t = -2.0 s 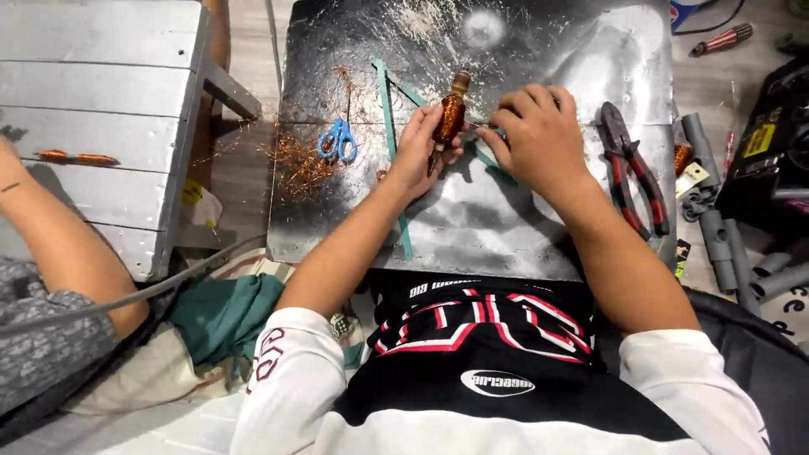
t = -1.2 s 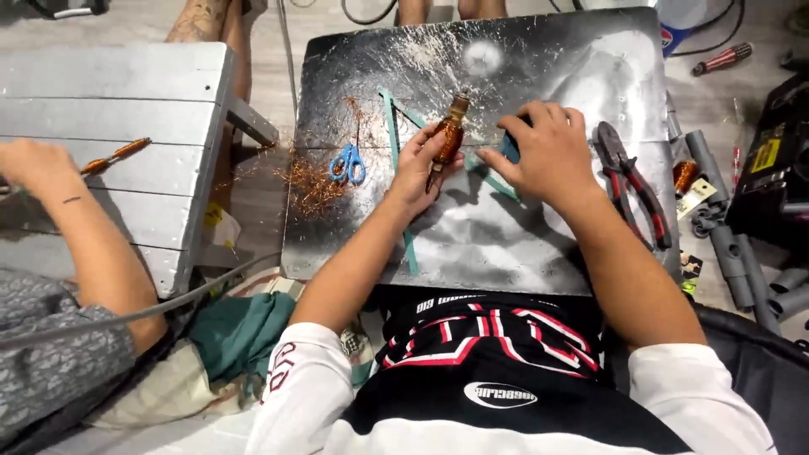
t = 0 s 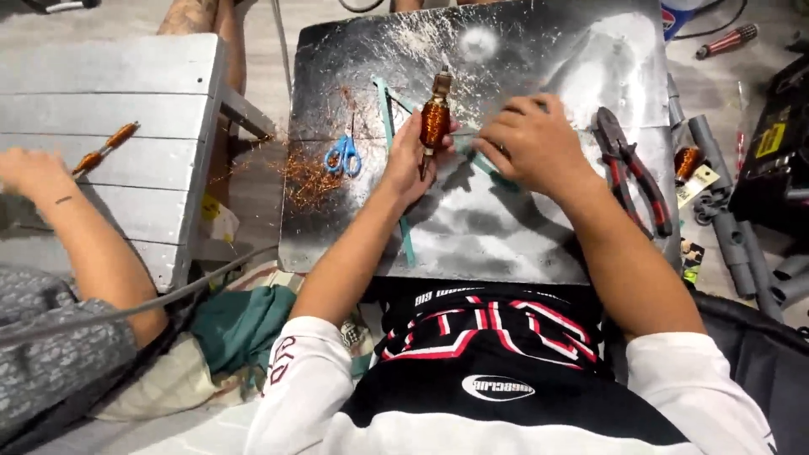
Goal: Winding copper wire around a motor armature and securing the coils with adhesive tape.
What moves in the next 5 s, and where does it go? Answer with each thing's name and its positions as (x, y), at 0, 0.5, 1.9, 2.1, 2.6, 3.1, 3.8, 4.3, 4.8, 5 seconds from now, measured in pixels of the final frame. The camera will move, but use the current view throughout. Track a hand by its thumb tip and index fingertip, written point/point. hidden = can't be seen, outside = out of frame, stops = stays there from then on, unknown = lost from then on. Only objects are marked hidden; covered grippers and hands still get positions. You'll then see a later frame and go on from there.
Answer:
left hand: (420, 110)/(440, 107) (422, 116)/(436, 110) (429, 116)/(449, 112) (445, 130)/(446, 125) (443, 127)/(448, 121) (438, 121)/(440, 123) (446, 125)/(441, 120) (444, 123)/(446, 120) (446, 125)/(437, 121) (446, 124)/(438, 122)
right hand: (477, 142)/(484, 138) (492, 130)/(501, 116) (484, 131)/(509, 115) (481, 133)/(507, 115) (480, 136)/(506, 113) (483, 138)/(503, 114) (481, 140)/(507, 114) (481, 138)/(505, 115) (483, 138)/(506, 122) (483, 137)/(507, 123)

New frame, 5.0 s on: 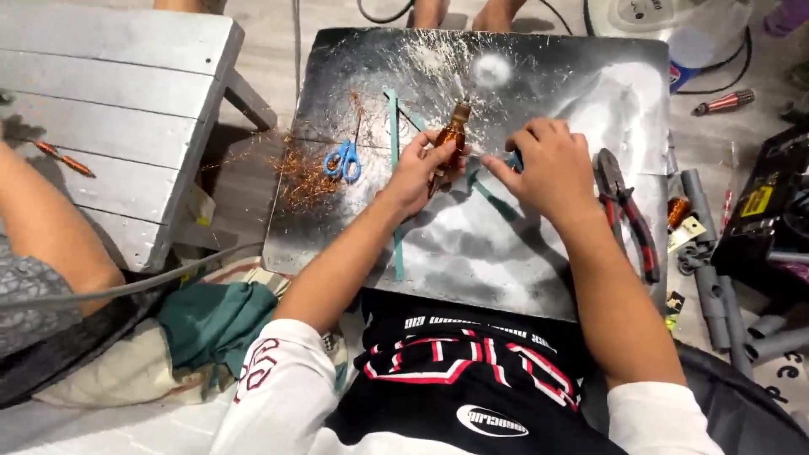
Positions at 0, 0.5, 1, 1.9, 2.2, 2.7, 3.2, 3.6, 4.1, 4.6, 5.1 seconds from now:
left hand: (453, 140)/(445, 137) (451, 138)/(444, 139) (450, 137)/(443, 136) (445, 138)/(441, 134) (444, 134)/(444, 131) (450, 140)/(444, 132) (448, 137)/(446, 131) (443, 136)/(450, 128) (431, 123)/(451, 128) (438, 130)/(450, 132) (450, 139)/(452, 137)
right hand: (487, 158)/(512, 148) (485, 157)/(510, 147) (487, 156)/(510, 145) (484, 160)/(512, 149) (484, 157)/(499, 145) (487, 158)/(507, 154) (486, 158)/(505, 154) (483, 158)/(507, 149) (485, 157)/(497, 160) (482, 157)/(508, 145) (479, 158)/(512, 144)

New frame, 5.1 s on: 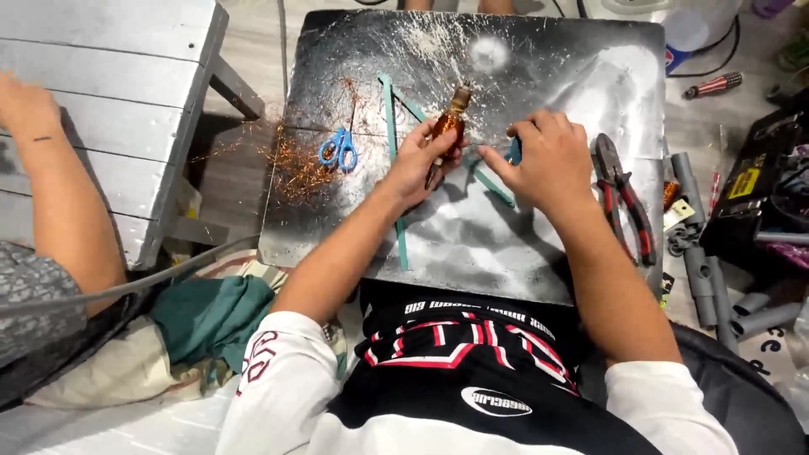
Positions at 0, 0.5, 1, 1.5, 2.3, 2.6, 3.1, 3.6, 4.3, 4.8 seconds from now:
blue spool of copper wire: (521, 150) (524, 149) (527, 165) (527, 165) (513, 166) (508, 164) (512, 164) (517, 168) (517, 161) (511, 162)
left hand: (451, 129)/(451, 127) (450, 129)/(455, 125) (441, 115)/(447, 113) (440, 116)/(446, 118) (434, 109)/(453, 115) (447, 121)/(449, 121) (444, 121)/(449, 121) (458, 130)/(454, 130) (451, 119)/(457, 130) (460, 128)/(456, 131)
right hand: (482, 149)/(514, 134) (490, 143)/(513, 132) (581, 119)/(590, 110) (601, 104)/(597, 93) (496, 132)/(497, 122) (478, 154)/(492, 151) (482, 151)/(503, 158) stops

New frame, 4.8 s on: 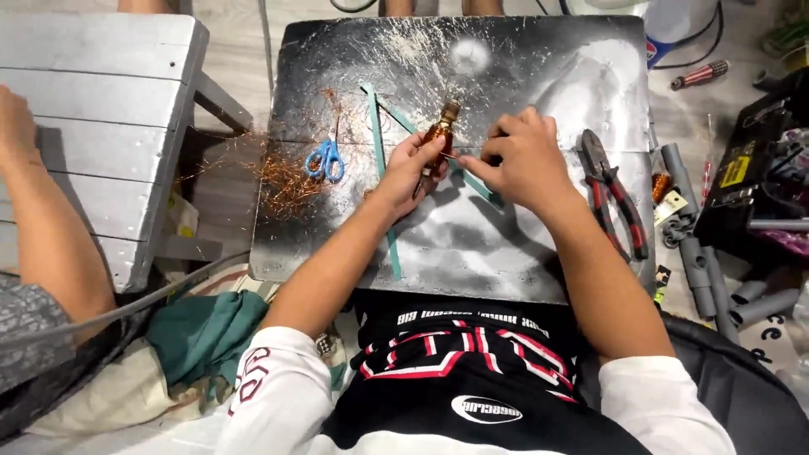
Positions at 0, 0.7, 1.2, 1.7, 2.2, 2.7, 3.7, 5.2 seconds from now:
blue spool of copper wire: (493, 168) (493, 168) (494, 171) (493, 171) (492, 171) (493, 173) (553, 150) (553, 150)
left hand: (440, 136)/(437, 139) (437, 133)/(434, 140) (435, 133)/(432, 143) (439, 133)/(434, 142) (436, 133)/(433, 141) (434, 134)/(433, 137) (416, 124)/(425, 125) (436, 132)/(455, 133)
right hand: (466, 160)/(489, 165) (464, 159)/(487, 163) (464, 160)/(487, 165) (466, 159)/(492, 166) (465, 158)/(491, 166) (462, 157)/(489, 162) (469, 153)/(471, 144) (471, 156)/(482, 155)

